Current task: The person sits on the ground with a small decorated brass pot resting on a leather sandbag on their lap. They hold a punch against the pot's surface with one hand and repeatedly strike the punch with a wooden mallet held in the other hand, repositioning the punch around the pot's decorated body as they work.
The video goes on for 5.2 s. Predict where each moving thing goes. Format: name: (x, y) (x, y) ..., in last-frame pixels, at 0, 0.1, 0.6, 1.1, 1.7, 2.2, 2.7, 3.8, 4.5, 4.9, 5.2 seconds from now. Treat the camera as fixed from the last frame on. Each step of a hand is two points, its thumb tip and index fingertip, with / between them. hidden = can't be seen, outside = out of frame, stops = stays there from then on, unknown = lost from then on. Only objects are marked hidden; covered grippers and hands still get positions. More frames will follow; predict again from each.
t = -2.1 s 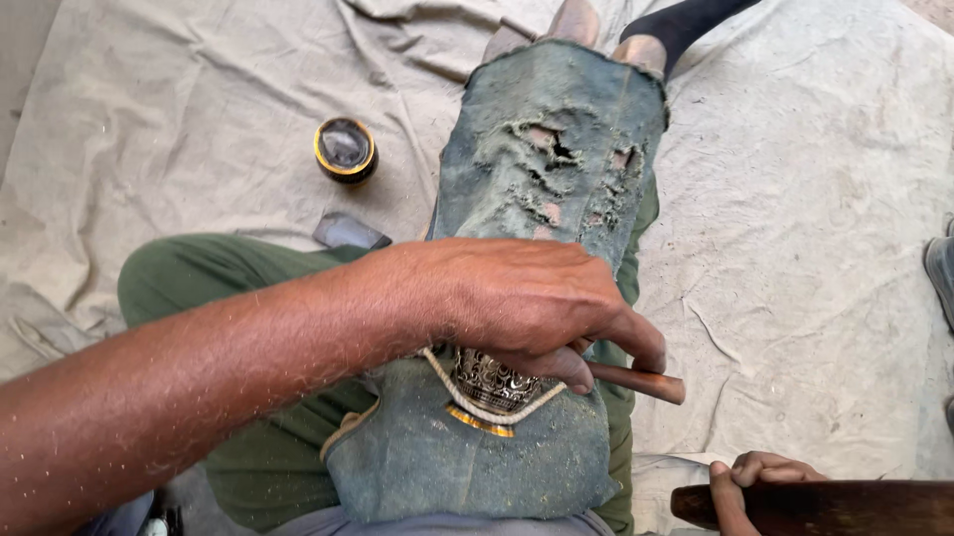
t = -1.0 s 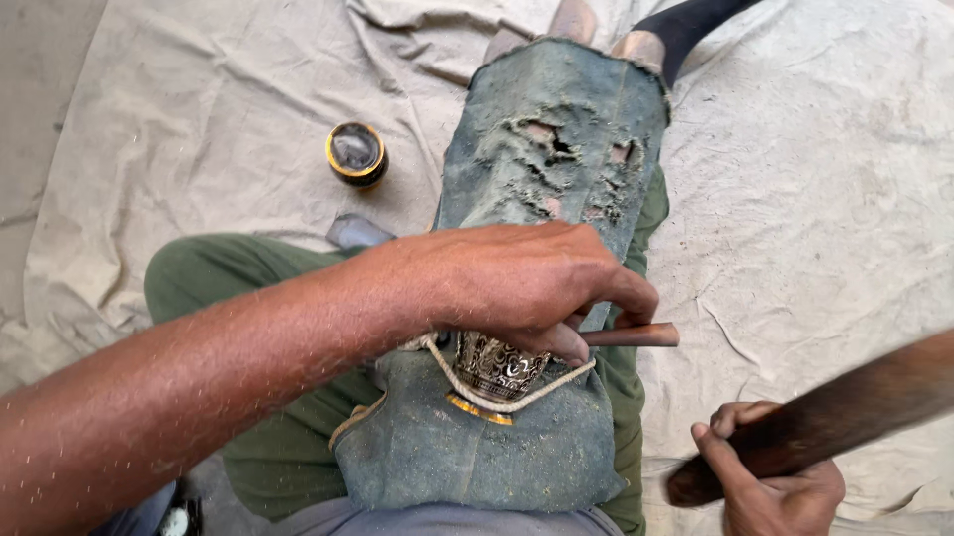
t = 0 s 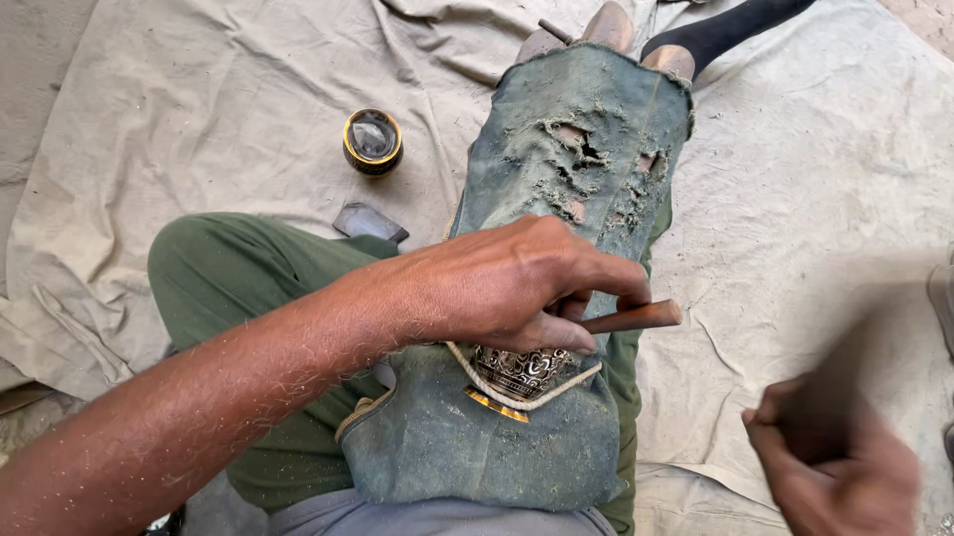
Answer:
wooden mallet: (842, 372) (740, 355) (925, 339) (952, 157) (864, 170) (952, 117) (770, 288) (687, 367) (649, 374) (665, 385) (678, 395)
brown engraving punch: (623, 320) (616, 321) (580, 286) (562, 279) (536, 286) (537, 292) (478, 281) (464, 307) (463, 301) (463, 309) (510, 299)
left hand: (592, 358)/(644, 307) (589, 361)/(634, 316) (567, 341)/(600, 264) (564, 331)/(570, 253) (548, 343)/(539, 267) (549, 340)/(536, 276) (497, 321)/(482, 249) (470, 343)/(471, 279) (467, 337)/(466, 275) (467, 350)/(464, 288) (516, 354)/(519, 279)
right hand: (746, 422)/(770, 397) (741, 425)/(763, 398) (800, 373)/(833, 335) (860, 287)/(891, 233) (876, 324)/(904, 279) (857, 248)/(895, 186) (697, 372)/(719, 322) (591, 431)/(608, 374) (582, 424)/(594, 371) (582, 444)/(603, 394) (633, 443)/(651, 386)

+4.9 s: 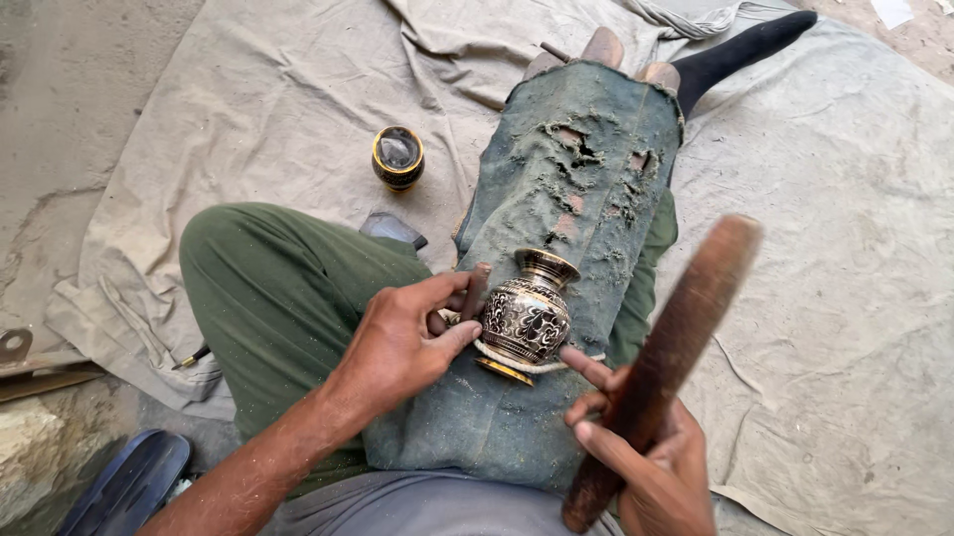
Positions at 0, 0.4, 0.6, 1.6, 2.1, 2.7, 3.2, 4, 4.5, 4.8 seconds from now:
wooden mallet: (663, 369) (681, 388) (809, 371) (787, 370) (811, 385) (857, 435) (762, 460) (897, 522) (801, 503) (720, 486)
brown engraving punch: (473, 296) (513, 277) (578, 275) (614, 299) (619, 301) (623, 309) (624, 321) (626, 331) stops
engraved brass pot: (526, 317) (526, 337) stops
left hand: (475, 333)/(474, 278) (518, 326)/(521, 259) (578, 319)/(601, 245) (590, 329)/(638, 272) (597, 331)/(653, 278) (594, 341)/(660, 296) (583, 347)/(660, 307) (575, 350)/(666, 321) (580, 358)/(669, 325) (583, 355)/(676, 326)
right hand: (585, 426)/(605, 380) (637, 434)/(656, 383) (696, 443)/(746, 380) (719, 448)/(750, 416) (716, 456)/(755, 437) (697, 458)/(735, 454) (714, 502)/(746, 503) (706, 517)/(739, 534) (697, 517)/(731, 535) (679, 512)/(711, 525)

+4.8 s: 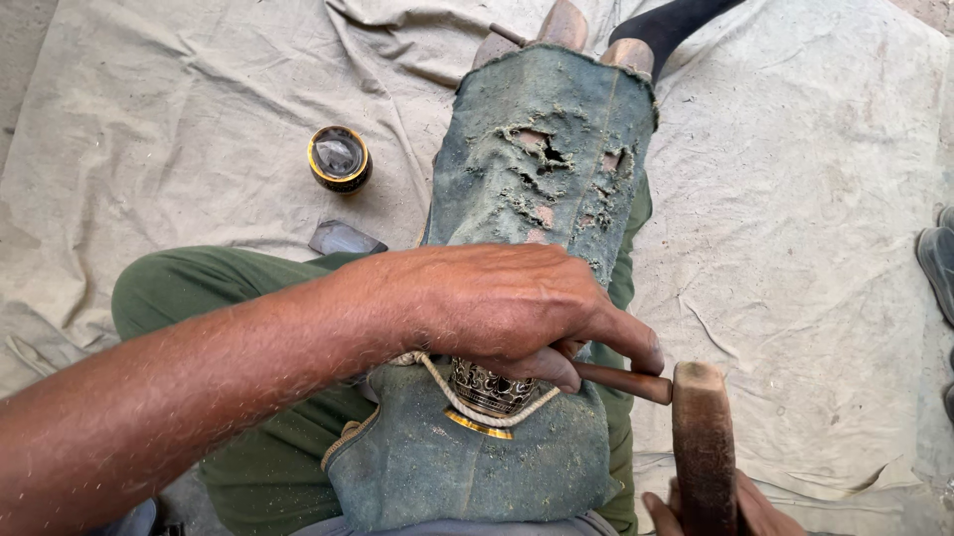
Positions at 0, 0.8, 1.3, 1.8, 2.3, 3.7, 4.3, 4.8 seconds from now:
wooden mallet: (705, 462) (726, 466) (698, 452) (750, 377) (737, 330) (753, 346) (666, 330) (660, 331)
brown engraving punch: (614, 380) (610, 387) (672, 404) (547, 295) (550, 317) (543, 333) (553, 325) (551, 329)
left hand: (567, 404)/(667, 365) (562, 410)/(625, 379) (633, 405)/(671, 401) (542, 351)/(561, 275) (551, 351)/(572, 281) (556, 364)/(556, 314) (557, 349)/(566, 296) (554, 349)/(561, 306)
right hand: (667, 490)/(698, 501) (634, 487)/(668, 474) (619, 479)/(641, 470) (682, 431)/(724, 392) (754, 391)/(793, 321) (671, 415)/(701, 372) (726, 410)/(755, 347) (740, 412)/(762, 347)

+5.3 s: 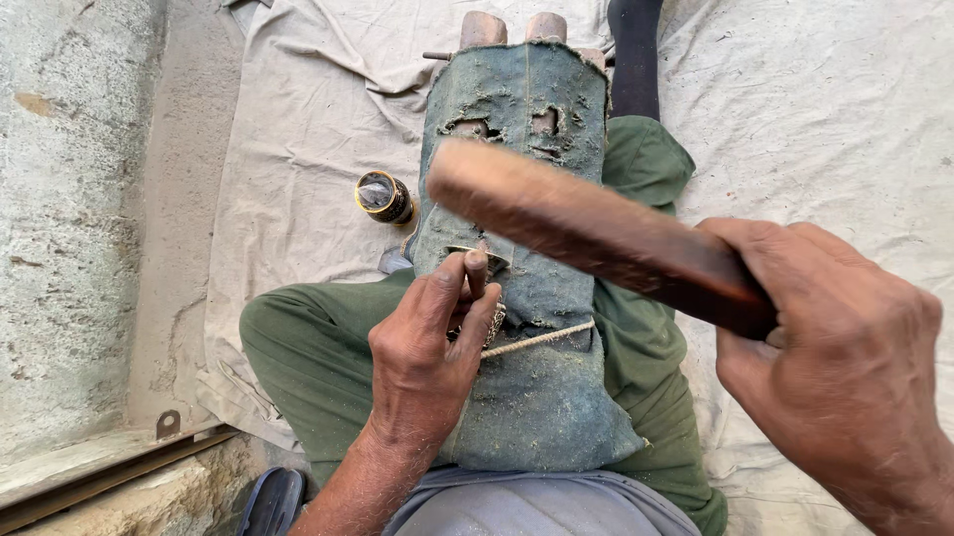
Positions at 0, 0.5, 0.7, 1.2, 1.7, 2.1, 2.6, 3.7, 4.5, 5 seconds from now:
wooden mallet: (611, 241) (641, 203) (622, 208) (592, 274) (639, 177) (581, 238) (713, 169) (569, 283) (587, 217) (653, 198)
brown engraving punch: (475, 274) (469, 287) (463, 278) (467, 288) (467, 278) (469, 277) (472, 277) (440, 312) (446, 297) (484, 287)
left hand: (493, 295)/(469, 251) (493, 294)/(469, 264) (487, 291)/(459, 259) (488, 290)/(462, 264) (486, 286)/(462, 255) (489, 288)/(463, 255) (489, 286)/(465, 257) (486, 308)/(454, 285) (487, 306)/(457, 270) (503, 301)/(485, 265)
right hand: (726, 311)/(714, 228) (731, 308)/(740, 237) (714, 306)/(723, 229) (732, 318)/(714, 241) (708, 306)/(725, 239) (717, 325)/(710, 254) (692, 309)/(706, 254) (704, 338)/(697, 272) (674, 314)/(681, 251) (682, 321)/(699, 260)

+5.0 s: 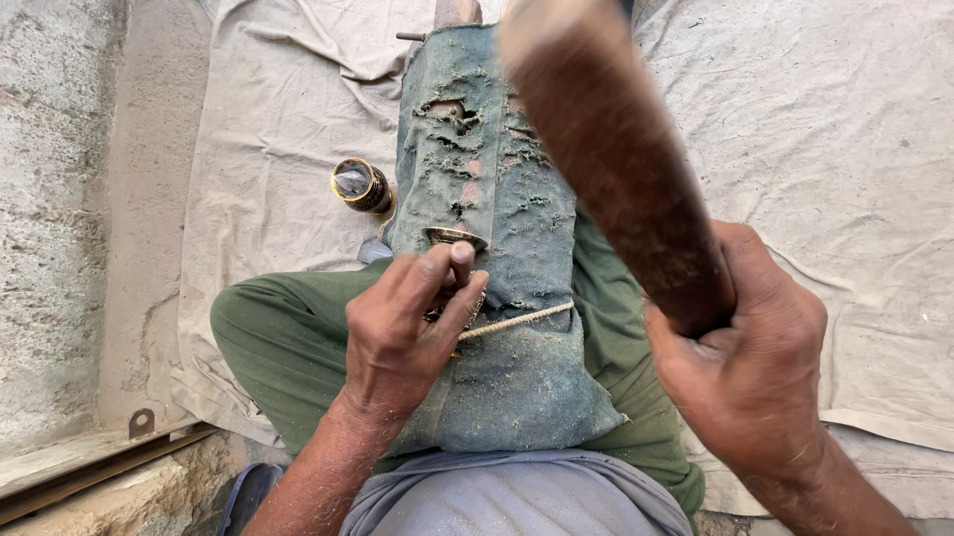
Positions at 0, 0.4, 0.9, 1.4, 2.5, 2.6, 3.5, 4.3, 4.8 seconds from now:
wooden mallet: (626, 171) (578, 202) (720, 280) (766, 350) (813, 323) (765, 327) (930, 370) (851, 405) (947, 429)
brown engraving punch: (461, 266) (469, 259) (399, 249) (507, 240) (531, 257) (532, 260) (538, 267) (556, 281) (552, 280)
left hand: (481, 281)/(460, 244) (487, 275)/(473, 235) (435, 274)/(410, 219) (498, 282)/(520, 225) (507, 301)/(538, 238) (509, 302)/(544, 240) (501, 312)/(554, 256) (514, 318)/(579, 271) (513, 317)/(572, 275)
right hand: (656, 294)/(671, 231) (670, 278)/(680, 222) (666, 336)/(694, 304) (680, 418)/(708, 380) (701, 400)/(733, 385) (704, 397)/(737, 383) (747, 425)/(775, 428) (737, 435)/(771, 433) (729, 433)/(765, 432)

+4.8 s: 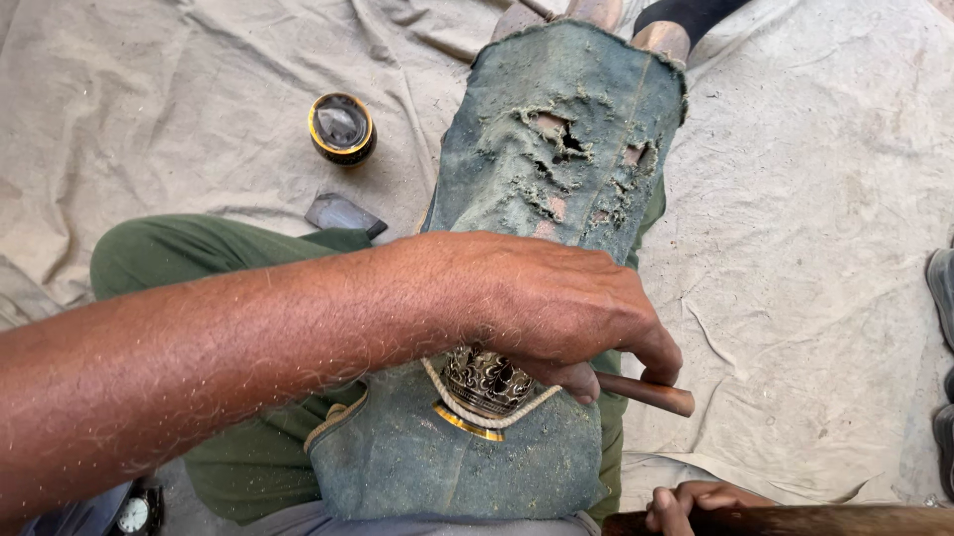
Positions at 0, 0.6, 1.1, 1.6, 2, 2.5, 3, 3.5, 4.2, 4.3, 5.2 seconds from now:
wooden mallet: (805, 521) (786, 484) (793, 467) (828, 355) (835, 261) (893, 203) (703, 308) (753, 318) (788, 341) (883, 398) (860, 406)
brown engraving punch: (637, 390) (626, 378) (621, 348) (537, 301) (542, 305) (555, 319) (560, 327) (567, 330) (573, 337) (575, 339) (584, 325)
left hand: (578, 413)/(662, 394) (569, 402)/(656, 371) (583, 388)/(646, 344) (538, 352)/(547, 277) (549, 352)/(539, 275) (546, 367)/(555, 289) (547, 370)/(562, 290) (550, 376)/(579, 292) (557, 378)/(598, 307) (558, 375)/(601, 306) (564, 370)/(609, 293)
right hand: (642, 483)/(672, 490) (652, 466)/(690, 456) (683, 457)/(727, 438) (725, 427)/(754, 388) (788, 345)/(828, 306) (774, 353)/(790, 303) (762, 371)/(765, 321) (776, 383)/(807, 355) (782, 402)/(800, 371) (781, 392)/(801, 374) (778, 391)/(842, 353)

